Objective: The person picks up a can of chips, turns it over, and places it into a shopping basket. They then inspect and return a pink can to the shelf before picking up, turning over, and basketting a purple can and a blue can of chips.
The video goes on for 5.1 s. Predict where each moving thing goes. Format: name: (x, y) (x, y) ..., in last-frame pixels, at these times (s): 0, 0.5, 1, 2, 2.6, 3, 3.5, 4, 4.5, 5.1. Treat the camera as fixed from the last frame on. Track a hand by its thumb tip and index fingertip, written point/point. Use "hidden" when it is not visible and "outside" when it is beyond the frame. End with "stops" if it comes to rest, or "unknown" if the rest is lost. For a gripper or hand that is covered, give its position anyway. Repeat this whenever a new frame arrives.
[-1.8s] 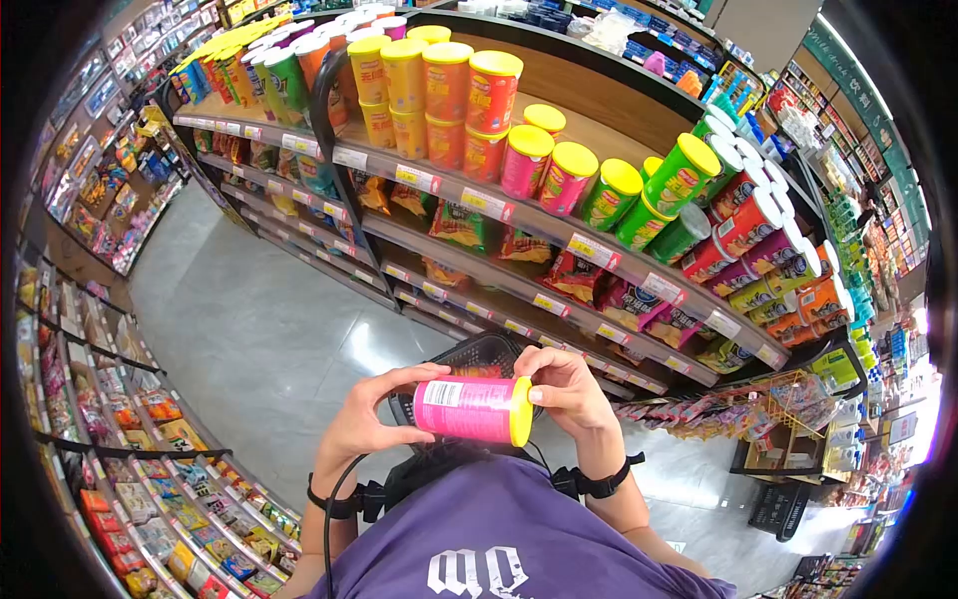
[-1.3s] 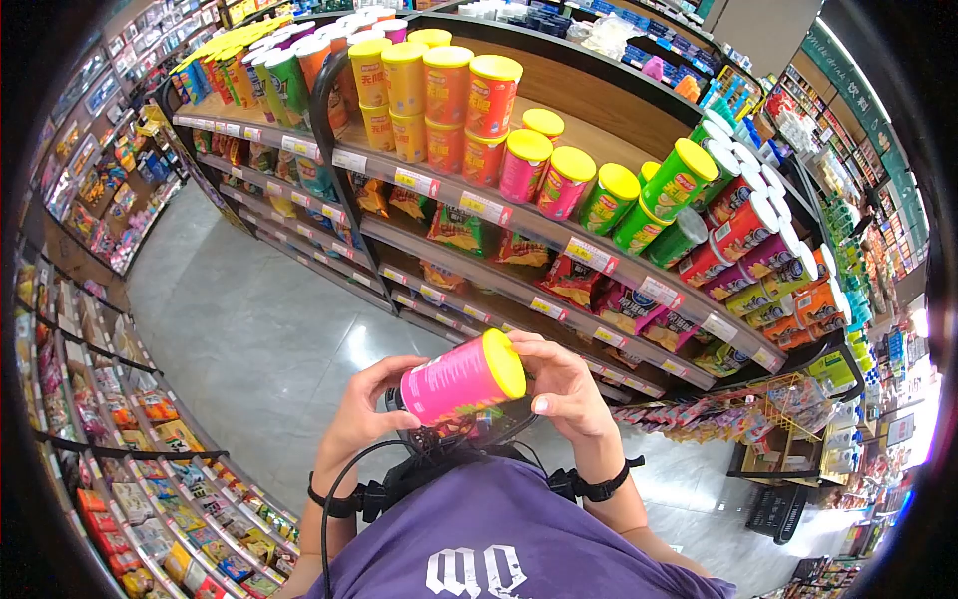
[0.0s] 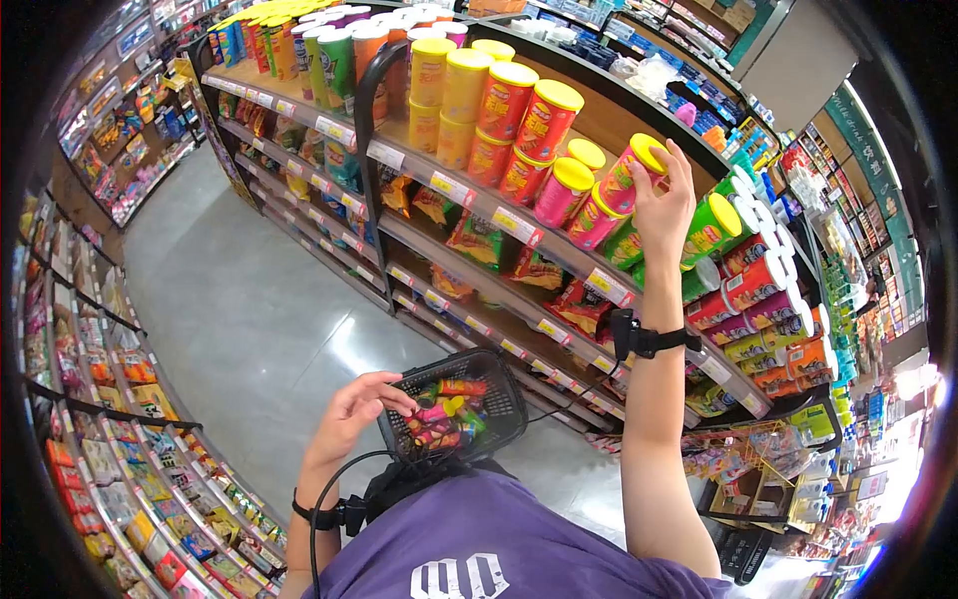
short pink chip can with yellow lid: (431, 415) (431, 415) (431, 415) (431, 415) (435, 413) (450, 428) (421, 401) (431, 386) (441, 405) (436, 403)
left hand: (381, 405)/(400, 378) (379, 399)/(400, 376) (340, 384)/(353, 370) (349, 441)/(355, 446) (350, 435)/(352, 442) (357, 424)/(363, 423) (422, 427)/(414, 369) (445, 415)/(437, 370) (454, 437)/(447, 380) (453, 431)/(450, 383)
right hand: (637, 163)/(654, 150) (633, 160)/(649, 147) (585, 286)/(593, 264) (439, 410)/(450, 394) (437, 415)/(447, 401) (451, 432)/(462, 419) (434, 405)/(428, 375) (435, 388)/(433, 351) (449, 396)/(449, 379) (440, 400)/(443, 377)

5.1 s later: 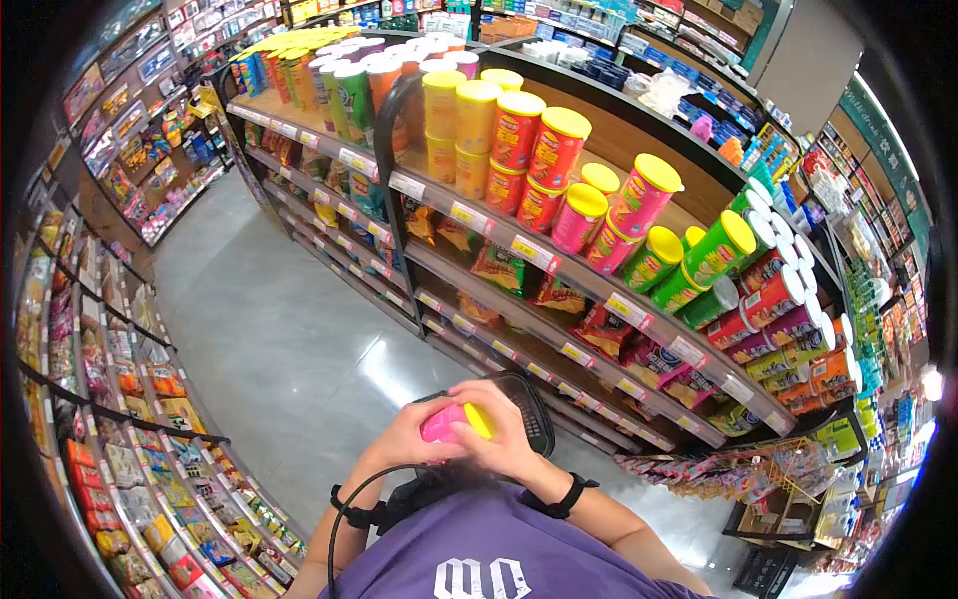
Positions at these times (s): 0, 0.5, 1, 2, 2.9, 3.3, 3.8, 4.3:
right hand: (455, 423)/(458, 401) (468, 433)/(465, 413) (459, 437)/(454, 403) (464, 432)/(466, 406) (477, 446)/(471, 420) (480, 442)/(475, 419) (481, 440)/(475, 420) (477, 447)/(473, 420)

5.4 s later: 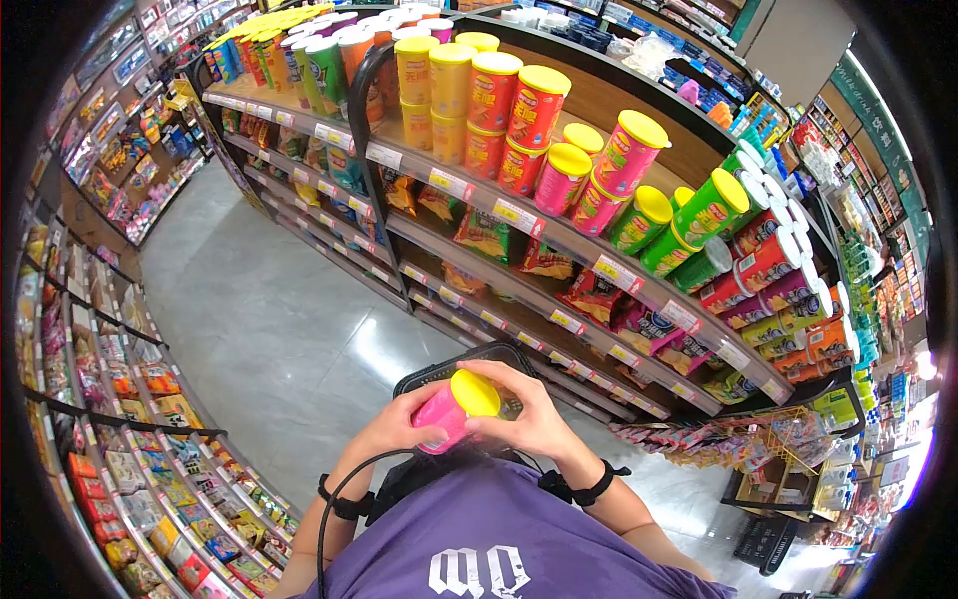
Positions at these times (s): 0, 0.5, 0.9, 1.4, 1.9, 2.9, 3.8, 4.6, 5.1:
short pink chip can with yellow lid: (454, 410) (462, 397) (462, 399) (467, 397) (468, 398) (466, 385) (454, 395) (448, 408) (455, 407)
left hand: (449, 438)/(454, 384) (433, 423)/(443, 379) (434, 423)/(444, 379) (435, 428)/(445, 381) (428, 430)/(443, 380) (437, 430)/(429, 371) (419, 423)/(409, 375) (399, 383)/(423, 413) (408, 393)/(437, 404)
right hand: (470, 426)/(466, 369) (491, 402)/(490, 350) (496, 407)/(491, 359) (497, 415)/(494, 361) (503, 420)/(501, 366) (502, 403)/(502, 351) (488, 426)/(488, 360) (480, 444)/(483, 377) (486, 445)/(488, 376)

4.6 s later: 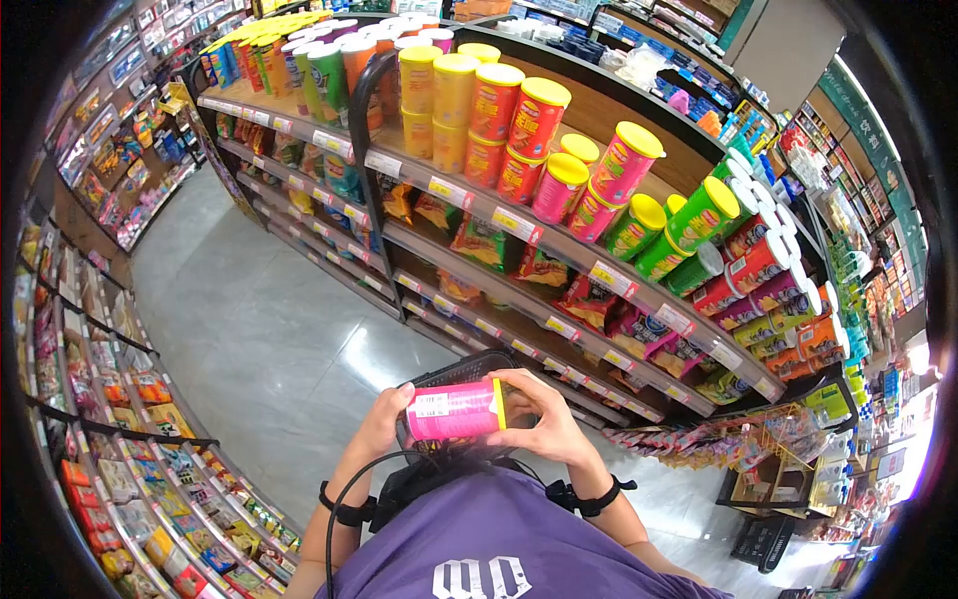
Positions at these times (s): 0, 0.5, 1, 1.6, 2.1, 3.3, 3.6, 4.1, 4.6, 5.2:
short pink chip can with yellow lid: (455, 410) (461, 408) (459, 404) (467, 401) (472, 399) (470, 390) (468, 388) (499, 302) (579, 141) (585, 140)
left hand: (406, 387)/(429, 417) (416, 397)/(443, 408) (424, 424)/(429, 387) (445, 442)/(434, 379) (444, 434)/(439, 378) (443, 419)/(435, 366) (442, 419)/(433, 366) (412, 390)/(400, 339) (376, 391)/(381, 370) (352, 384)/(362, 376)
right hand: (489, 445)/(490, 379) (495, 446)/(495, 378) (492, 437)/(493, 371) (500, 411)/(500, 366) (506, 413)/(506, 364) (503, 412)/(505, 361) (501, 410)/(506, 354) (515, 331)/(522, 265) (575, 144)/(584, 105) (582, 128)/(591, 105)

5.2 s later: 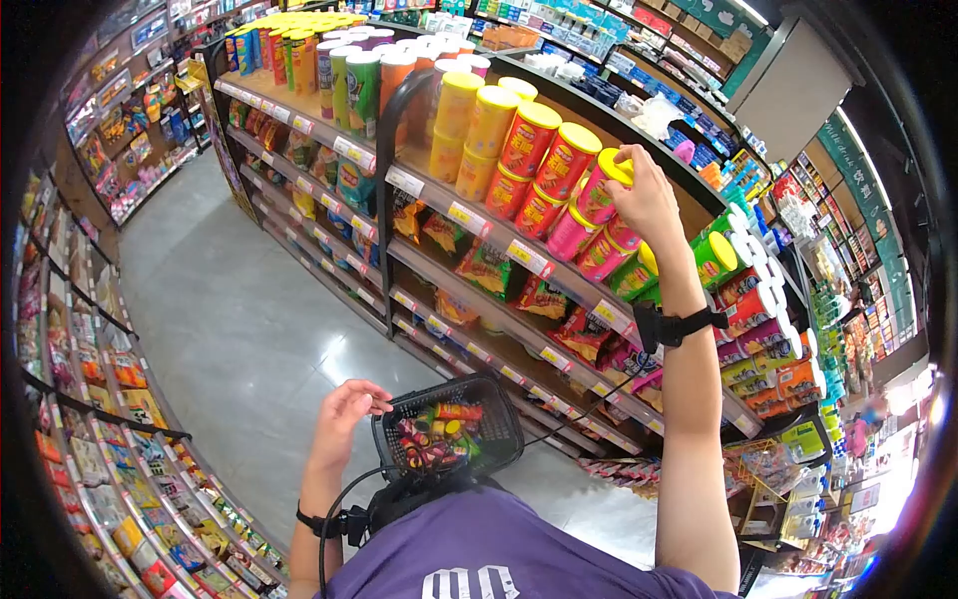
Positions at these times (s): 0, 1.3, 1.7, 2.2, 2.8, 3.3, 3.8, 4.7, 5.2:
tall maroon Lay's chip can: hidden (411, 428) (411, 428) (411, 428) (411, 428) (411, 428) (405, 429) (420, 411) (404, 453)
left hand: (369, 399)/(378, 391) (373, 398)/(383, 392) (385, 393)/(393, 389) (408, 384)/(416, 384) (364, 422)/(368, 425) (311, 441)/(315, 447) (292, 453)/(298, 459) (304, 441)/(308, 440) (342, 480)/(324, 444)
right hand: (612, 179)/(622, 159) (626, 225)/(634, 197) (586, 380)/(587, 358) (549, 393)/(538, 388) (471, 408)/(465, 410) (412, 426)/(411, 416) (406, 432)/(401, 422) (450, 423)/(453, 422) (461, 474)/(465, 471)

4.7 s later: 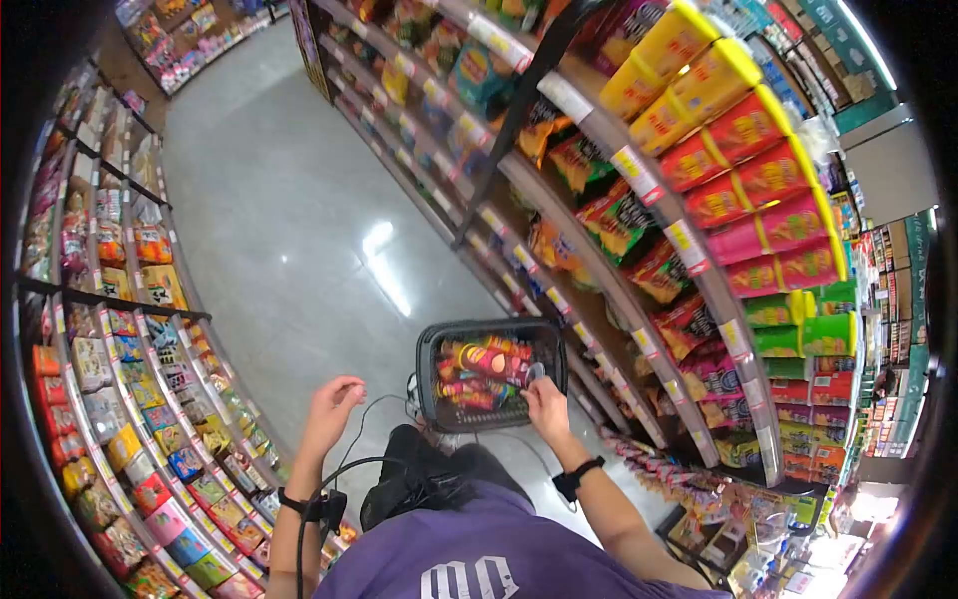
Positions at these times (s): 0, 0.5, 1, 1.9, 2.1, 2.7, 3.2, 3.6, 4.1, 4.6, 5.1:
tall maroon Lay's chip can: (493, 362) (490, 438) (399, 421) (224, 362) (227, 316) (199, 176) (224, 87) (228, 35) (200, 35) (219, 2) outside
left hand: (358, 389)/(361, 386) (424, 483)/(405, 431) unknown
right hand: (528, 391)/(532, 390) (549, 475)/(554, 472) unknown

